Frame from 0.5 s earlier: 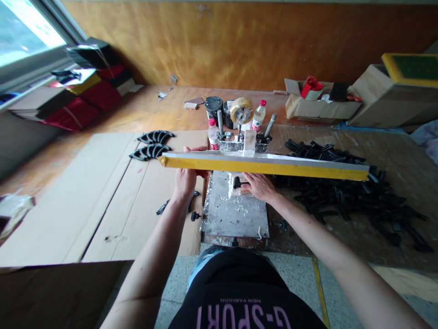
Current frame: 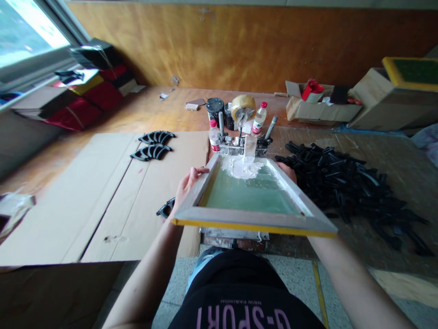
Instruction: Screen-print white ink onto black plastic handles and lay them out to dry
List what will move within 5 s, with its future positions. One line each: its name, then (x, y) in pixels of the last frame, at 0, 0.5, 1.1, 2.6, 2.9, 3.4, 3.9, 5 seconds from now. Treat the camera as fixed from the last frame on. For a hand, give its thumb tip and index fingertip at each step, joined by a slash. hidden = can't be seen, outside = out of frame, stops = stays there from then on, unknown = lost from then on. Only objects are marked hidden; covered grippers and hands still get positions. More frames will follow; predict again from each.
yellow-edged screen printing frame: (246, 192) (242, 203) (241, 201) (235, 159) (235, 159) (235, 159) (254, 167) (241, 203)
small wooden squeegee: (250, 148) (249, 165) (244, 188) (248, 141) (248, 141) (248, 141) (248, 141) (245, 184)
black plastic handle: hidden hidden hidden (207, 211) (153, 225) stops
black plastic handle: hidden hidden hidden hidden (304, 201) (247, 188) (247, 184) hidden
left hand: (195, 170)/(208, 173) (213, 196)/(210, 189) (212, 195)/(211, 190) (203, 205)/(210, 210) (158, 223)/(165, 232) (187, 181)/(187, 190) (196, 156)/(207, 152) (213, 201)/(209, 192)
right hand: (271, 167)/(270, 163) (249, 168)/(248, 167) (247, 191)/(243, 193) (243, 206)/(239, 204) (302, 203)/(300, 200) (239, 186)/(235, 186) (234, 202)/(230, 192) (247, 187)/(246, 190)

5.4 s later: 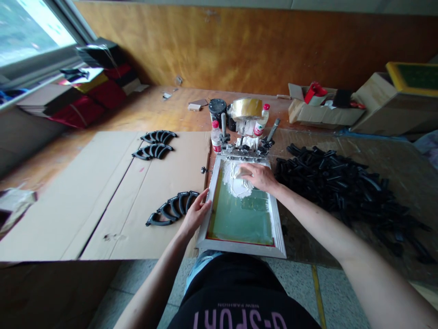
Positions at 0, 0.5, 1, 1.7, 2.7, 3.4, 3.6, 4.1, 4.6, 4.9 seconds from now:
yellow-edged screen printing frame: (242, 206) (264, 155) (252, 147) stops
small wooden squeegee: (245, 174) (247, 141) stops
black plastic handle: (157, 221) (157, 221) (157, 221) (157, 221) (157, 221) (157, 221) (157, 221) (152, 226) (149, 215) (148, 221)
black plastic handle: hidden (247, 187) (228, 199) (217, 202) (156, 234) (151, 235) (152, 235) (149, 232) (136, 224) (132, 231)
bunch of nested black plastic handles: (179, 206) (179, 206) (179, 206) (179, 206) (179, 206) (137, 211) (134, 211) (139, 210) (141, 208) (146, 206)
black plastic handle: hidden hidden hidden (307, 209) (242, 186) stops
left hand: (212, 200)/(208, 191) (194, 151)/(207, 151) (232, 202)/(236, 206) (219, 205)/(220, 210) (154, 230)/(165, 235) (151, 231)/(158, 237) (150, 232)/(157, 239) (149, 228)/(156, 235) (154, 216)/(153, 214) (152, 223)/(152, 222)
right hand: (242, 178)/(238, 169) (261, 183)/(261, 174) (237, 209)/(236, 206) (308, 210)/(307, 208) (237, 193)/(233, 192) (174, 215)/(177, 210) (173, 213)/(174, 208) (172, 214)/(173, 207) (168, 211)/(171, 206) (169, 213)/(174, 208)

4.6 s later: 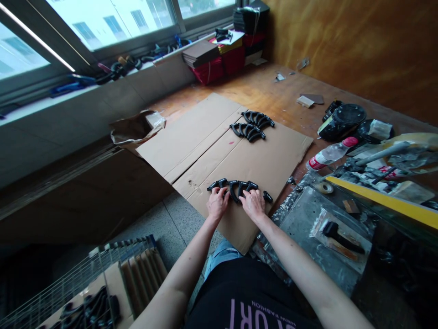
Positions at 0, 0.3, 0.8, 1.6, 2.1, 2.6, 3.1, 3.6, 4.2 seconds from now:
yellow-edged screen printing frame: (387, 199) (387, 199) (387, 199) (387, 199) (405, 261) (424, 253) (339, 250) (337, 263) (343, 267)
small wooden squeegee: (409, 192) (409, 192) (409, 192) (409, 192) (409, 192) (409, 192) (409, 192) (370, 223) (364, 247)
black plastic handle: (214, 189) (209, 192) (217, 180) hidden hidden hidden hidden hidden hidden
bunch of nested black plastic handles: (238, 190) (241, 190) (234, 183) (239, 141) (241, 146) stops
left hand: (229, 193)/(227, 189) (225, 197)/(223, 195) (237, 198)/(233, 186) (245, 153)/(239, 145) (283, 178)/(276, 170) (390, 209)/(379, 199) (343, 221)/(332, 218) (301, 229)/(295, 214) (302, 229)/(294, 214)
right hand: (241, 197)/(243, 193) (241, 200)/(244, 197) (241, 197)/(242, 191) (271, 212)/(270, 200) (367, 275)/(360, 263) (334, 251)/(332, 235) (425, 275)/(413, 260) (368, 227)/(367, 221) (363, 254)/(358, 254)

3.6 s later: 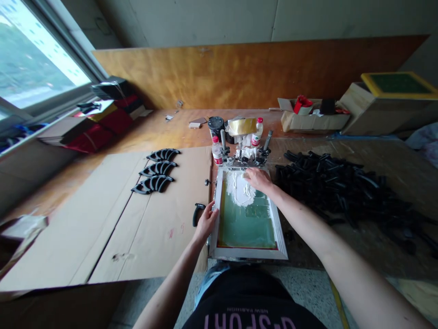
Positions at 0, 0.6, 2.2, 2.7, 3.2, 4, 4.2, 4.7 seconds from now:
yellow-edged screen printing frame: (247, 212) (246, 211) (258, 165) (258, 165) (247, 212) (244, 210) (244, 211) (248, 202)
small wooden squeegee: (248, 175) (248, 191) (248, 150) (248, 150) (248, 150) (248, 198) (245, 196) (247, 159)
black plastic handle: hidden hidden (319, 210) (250, 195) hidden hidden hidden hidden
right hand: (247, 178)/(247, 176) (250, 195)/(249, 198) (316, 214)/(315, 211) (254, 200)/(249, 195) (275, 182)/(273, 177) (250, 200)/(248, 203) (250, 197)/(246, 200) (267, 162)/(266, 155)

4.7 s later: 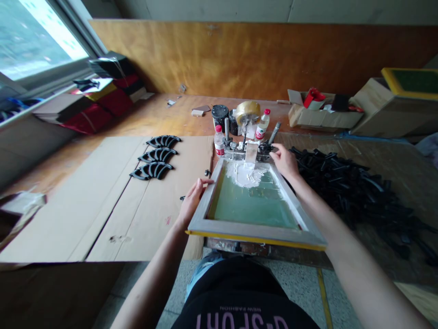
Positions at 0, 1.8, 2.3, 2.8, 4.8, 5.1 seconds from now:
yellow-edged screen printing frame: (250, 196) (253, 193) (244, 204) (244, 204) (261, 157) (261, 157)
small wooden squeegee: (251, 153) (251, 153) (247, 174) (246, 191) (253, 143) (253, 143)
left hand: (203, 180)/(213, 182) (203, 174)/(214, 177) (216, 203)/(214, 194) (215, 202)/(213, 194) (186, 192)/(189, 201) (198, 170)/(203, 178)

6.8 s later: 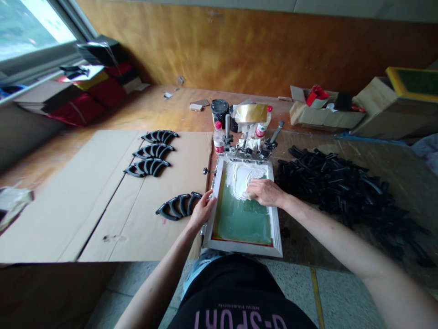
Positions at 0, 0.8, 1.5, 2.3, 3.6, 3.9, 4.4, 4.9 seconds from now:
yellow-edged screen printing frame: (244, 204) (258, 188) (267, 163) (267, 163) (268, 162) (267, 162) (249, 207) (244, 205)
small wooden squeegee: (250, 190) (257, 145) (257, 145) (257, 145) (257, 145) (257, 145) (257, 145) (248, 179)
black plastic handle: hidden hidden (189, 217) (158, 222) stops
left hand: (215, 198)/(214, 191) (199, 165)/(212, 169) (180, 213)/(191, 218) (192, 175)/(195, 183) (203, 151)/(208, 160) (203, 152)/(209, 157) (209, 187)/(214, 188) (216, 199)/(214, 192)
right hand: (252, 192)/(248, 196) (279, 159)/(276, 157) (271, 190)/(266, 189) (246, 192)/(243, 190) (227, 202)/(224, 186) (231, 215)/(227, 204) (281, 177)/(284, 166) (249, 181)/(246, 182)

